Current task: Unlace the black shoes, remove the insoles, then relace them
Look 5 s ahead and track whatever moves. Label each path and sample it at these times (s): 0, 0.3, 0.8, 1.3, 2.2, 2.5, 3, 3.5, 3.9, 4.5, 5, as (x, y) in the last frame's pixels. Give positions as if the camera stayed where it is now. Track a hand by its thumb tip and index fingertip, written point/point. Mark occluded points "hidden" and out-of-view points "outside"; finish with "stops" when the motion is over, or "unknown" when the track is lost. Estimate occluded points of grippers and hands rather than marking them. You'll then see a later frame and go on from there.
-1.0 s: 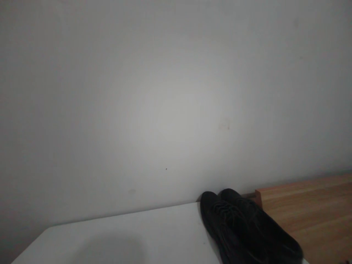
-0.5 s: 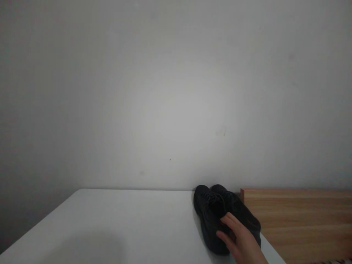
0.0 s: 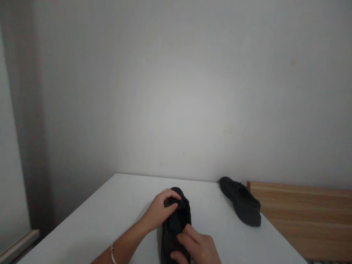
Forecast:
black shoe: (176, 229) (176, 229) (175, 228) (174, 232) (176, 243) (178, 248) stops
black shoelace: (179, 201) (180, 195) (179, 190) (178, 189) (178, 188) (179, 189) stops
left hand: (177, 204)/(181, 199) (174, 207)/(180, 205) (179, 204)/(180, 204) (181, 208)/(180, 203) (174, 212)/(177, 201) (164, 205)/(168, 214) (171, 211)/(173, 203) (172, 214)/(174, 203) (173, 213)/(174, 202) (173, 214)/(177, 204) (173, 210)/(172, 204)

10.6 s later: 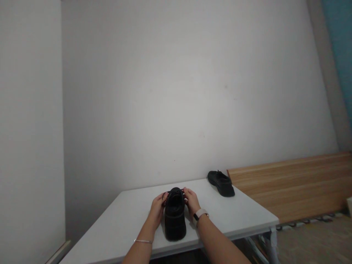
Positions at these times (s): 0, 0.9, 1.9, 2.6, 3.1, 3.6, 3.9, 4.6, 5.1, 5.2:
left hand: (169, 193)/(172, 194) (166, 194)/(167, 194) (158, 191)/(158, 192) (161, 193)/(158, 186) unknown
right hand: (183, 186)/(181, 193) (185, 186)/(184, 190) (196, 186)/(193, 189) (191, 184)/(187, 189) (182, 189)/(181, 191) (181, 191)/(180, 192) (181, 190)/(180, 192) (182, 188)/(181, 190) stops

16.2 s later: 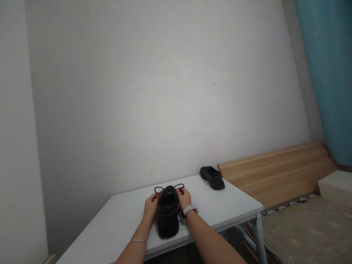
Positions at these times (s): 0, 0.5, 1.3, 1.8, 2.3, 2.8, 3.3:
left hand: (162, 193)/(162, 195) (162, 193)/(162, 195) (156, 191)/(156, 193) (162, 193)/(162, 194) (145, 193)/(146, 194) (133, 200)/(134, 199) (140, 189)/(140, 191)
right hand: (178, 186)/(179, 186) (178, 186)/(179, 186) (182, 185)/(182, 185) (178, 186)/(179, 186) (191, 184)/(190, 184) (198, 185)/(198, 185) (193, 181)/(193, 181)

